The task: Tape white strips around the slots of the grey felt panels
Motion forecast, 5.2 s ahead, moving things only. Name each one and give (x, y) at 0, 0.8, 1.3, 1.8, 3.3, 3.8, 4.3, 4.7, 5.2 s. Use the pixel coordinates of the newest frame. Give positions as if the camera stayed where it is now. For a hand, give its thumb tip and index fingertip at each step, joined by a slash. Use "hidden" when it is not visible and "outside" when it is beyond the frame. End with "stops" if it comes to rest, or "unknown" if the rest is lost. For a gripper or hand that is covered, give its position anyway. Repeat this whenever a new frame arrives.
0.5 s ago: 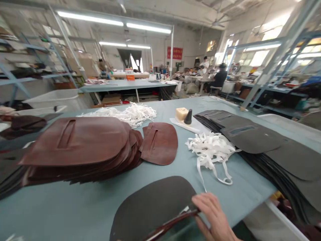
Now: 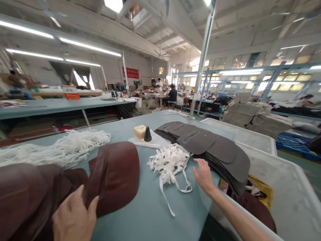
slotted grey panel with brown leather face: (197, 141) (143, 228) outside outside outside outside outside stops
white tape strip: (165, 195) (165, 195) (165, 195) (165, 195) (165, 195) (165, 195) (160, 191) (153, 198) outside
left hand: (94, 199)/(87, 186) (85, 239)/(117, 229) outside outside outside outside outside (154, 200)/(153, 211) outside
right hand: (196, 167)/(194, 160) outside (152, 232)/(156, 215) (151, 217)/(152, 208) unknown

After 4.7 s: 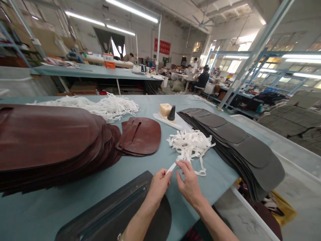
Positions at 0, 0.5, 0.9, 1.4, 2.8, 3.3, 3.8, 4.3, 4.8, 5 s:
slotted grey panel with brown leather face: (120, 216) (120, 216) (120, 216) (120, 216) (120, 216) (120, 216) (120, 216) (120, 216) (120, 216) outside
white tape strip: (172, 167) (152, 211) outside (125, 211) (122, 203) (124, 200) (126, 200) (120, 202) (131, 199) (132, 198)
left hand: (174, 170)/(171, 177) (147, 215)/(147, 225) outside (85, 231)/(85, 240) (84, 223)/(77, 239) (83, 225)/(78, 238) (82, 232)/(89, 223) (93, 228)/(96, 208) (87, 230)/(90, 212) (85, 229)/(92, 208)
right hand: (178, 172)/(174, 167) (162, 183)/(157, 180) (151, 234)/outside (153, 193)/(153, 197) (157, 182)/(157, 185) (156, 181)/(158, 186) (159, 181)/(158, 180) (132, 202)/(132, 204) (102, 205)/(95, 209) (97, 211)/(94, 211)

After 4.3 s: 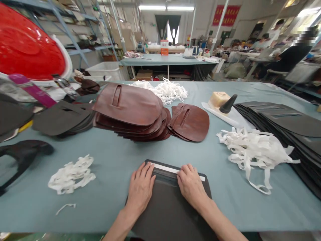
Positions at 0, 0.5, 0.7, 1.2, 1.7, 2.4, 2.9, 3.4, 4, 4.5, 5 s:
slotted grey panel with brown leather face: (169, 201) (169, 201) (167, 200) (170, 206) (169, 201) (169, 202) (168, 201) (172, 205) (168, 203) (173, 202) (176, 201)
white tape strip: (171, 170) (179, 172) (179, 172) (172, 171) (174, 171) (170, 171) (173, 172) (173, 172) (175, 172) (174, 173) (173, 169)
left hand: (153, 177)/(155, 165) (150, 176)/(152, 166) (149, 175)/(154, 164) (150, 175)/(156, 163) (166, 178)/(169, 169) (166, 179)/(168, 172) (166, 179)/(168, 168) (165, 179)/(170, 170) (171, 182)/(178, 172) (154, 176)/(159, 166) (149, 171)/(151, 163)
right hand: (180, 175)/(178, 176) (158, 166)/(154, 166) (155, 168)/(153, 166) (196, 179)/(190, 177) (184, 172)/(184, 174) (171, 167)/(172, 169) (187, 174)/(182, 175) (180, 177)/(178, 176) (184, 177)/(179, 175) (196, 183)/(191, 176) (196, 170)/(197, 173)

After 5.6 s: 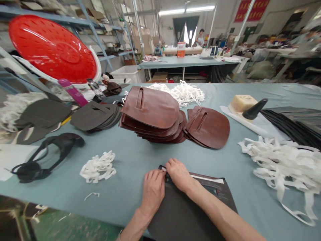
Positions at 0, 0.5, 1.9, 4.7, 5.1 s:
white tape strip: hidden hidden (103, 174) (191, 196) (192, 194)
left hand: (163, 177)/(167, 175) (162, 177)/(166, 175) (115, 178)/(116, 172) (175, 191)/(172, 195) (170, 187)/(168, 192)
right hand: (167, 169)/(168, 170) (169, 171)/(168, 172) (196, 184)/(194, 183) (217, 202)/(219, 208) (220, 200)/(219, 206)

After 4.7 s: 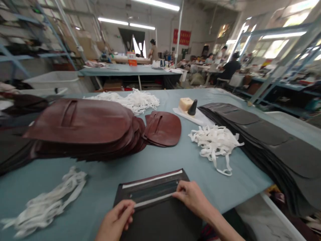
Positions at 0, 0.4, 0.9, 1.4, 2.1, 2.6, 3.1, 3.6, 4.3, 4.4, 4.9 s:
slotted grey panel with brown leather face: (155, 211) (155, 211) (155, 211) (155, 211) (155, 211) (155, 211) (155, 211) (155, 211) (143, 210) stops
white tape strip: (153, 200) (155, 198) (154, 194) (154, 193) (154, 193) (153, 193) (153, 194) (144, 197) (141, 190) (140, 190) (149, 191)
left hand: (135, 205)/(135, 211) (130, 204)/(130, 210) (126, 200)/(125, 208) (127, 199)/(124, 210) (128, 205)/(128, 203) (125, 221)/(143, 197) (144, 212)/(156, 191) (128, 202)/(129, 189) (117, 196)/(115, 191) (118, 198)/(116, 194) (119, 199)/(125, 184)
right hand: (175, 193)/(177, 198) (178, 189)/(179, 195) (177, 186)/(178, 192) (178, 186)/(179, 191) (181, 187)/(180, 189) (182, 187)/(181, 189) (178, 187)/(175, 186) (159, 196)/(156, 199) (148, 188)/(151, 192) (141, 187)/(143, 191) (128, 191)/(123, 188)

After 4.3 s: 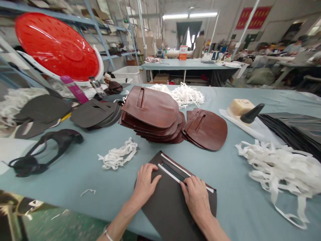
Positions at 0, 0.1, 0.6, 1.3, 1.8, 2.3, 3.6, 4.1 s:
slotted grey panel with brown leather face: (176, 197) (175, 197) (174, 198) (174, 200) (173, 200) (177, 203) (173, 173) (185, 181)
white tape strip: (187, 173) (186, 172) (185, 171) (186, 172) (185, 172) (189, 173) (200, 186) (185, 207)
white tape strip: (177, 179) (175, 178) (183, 185) (178, 181) (177, 180) (184, 185) (186, 183) (189, 191)
left hand: (157, 174)/(156, 169) (158, 175)/(157, 172) (158, 176)/(164, 167) (158, 176)/(165, 169) (159, 177)/(166, 170) (168, 185)/(176, 178) (176, 181)/(181, 174) (186, 185)/(198, 184)
right hand: (183, 181)/(184, 186) (177, 177)/(178, 181) (165, 174)/(162, 169) (187, 188)/(182, 183) (180, 189)/(177, 184) (207, 211)/(197, 200) (186, 210)/(188, 208) (194, 214)/(192, 204)

